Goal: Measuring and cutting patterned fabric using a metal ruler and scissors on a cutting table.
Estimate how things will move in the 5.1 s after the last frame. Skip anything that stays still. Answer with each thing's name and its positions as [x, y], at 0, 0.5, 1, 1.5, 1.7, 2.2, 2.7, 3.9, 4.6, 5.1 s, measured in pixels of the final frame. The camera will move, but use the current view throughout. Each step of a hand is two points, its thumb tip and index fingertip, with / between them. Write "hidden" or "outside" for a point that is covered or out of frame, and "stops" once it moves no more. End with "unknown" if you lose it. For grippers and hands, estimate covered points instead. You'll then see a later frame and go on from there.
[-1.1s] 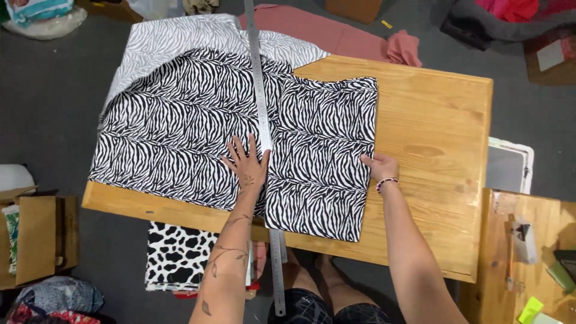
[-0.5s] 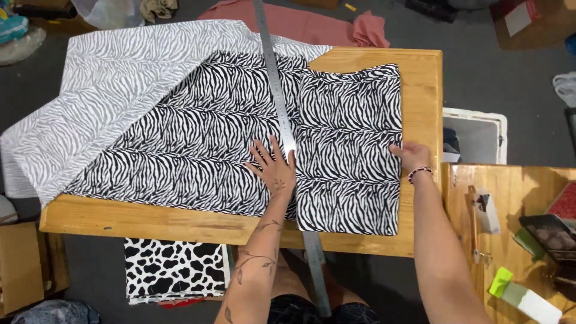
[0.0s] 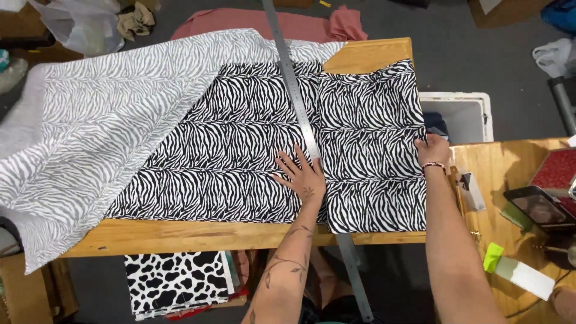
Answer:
zebra-print fabric: [220, 140] [218, 138] [222, 138] [238, 134] [241, 133] [244, 136] [247, 131] [209, 134] [210, 128] [210, 128]
long metal ruler: [312, 153] [315, 146] [317, 144] [316, 132] [316, 132] [316, 132] [316, 132] [316, 132] [295, 112] [364, 126]
metal scissors: hidden hidden hidden hidden [325, 137] [361, 145] [341, 156] [343, 161] stops
left hand: [315, 153]/[295, 143] [309, 165]/[295, 155] [322, 170]/[324, 165] [341, 167]/[336, 135] [329, 146]/[319, 129] [353, 156]/[353, 146] [339, 161]/[336, 154] [283, 172]/[285, 160] [288, 208]/[287, 163] [287, 206]/[286, 162]
right hand: [418, 139]/[426, 136] [402, 146]/[418, 130] [374, 185]/[387, 157] [391, 191]/[409, 165] [371, 190]/[389, 163] [389, 188]/[400, 181] [394, 191]/[410, 179] [334, 201]/[341, 205] [320, 248]/[326, 251] [354, 237]/[362, 246]

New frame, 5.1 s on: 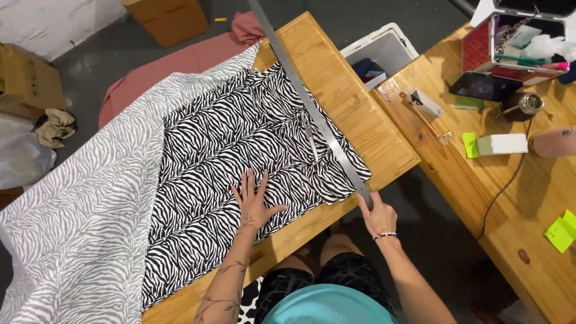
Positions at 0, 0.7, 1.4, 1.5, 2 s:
zebra-print fabric: [184, 180] [184, 180] [167, 190] [165, 190] [155, 206]
long metal ruler: [311, 103] [286, 103] [293, 103] stops
left hand: [290, 207]/[267, 171] [279, 206]/[258, 176] [248, 234]/[217, 205] [252, 233]/[221, 203] [249, 233]/[222, 210]
right hand: [358, 198]/[369, 202] [339, 178]/[355, 172] [341, 133]/[350, 131] [348, 132]/[356, 127] [361, 132]/[377, 124]

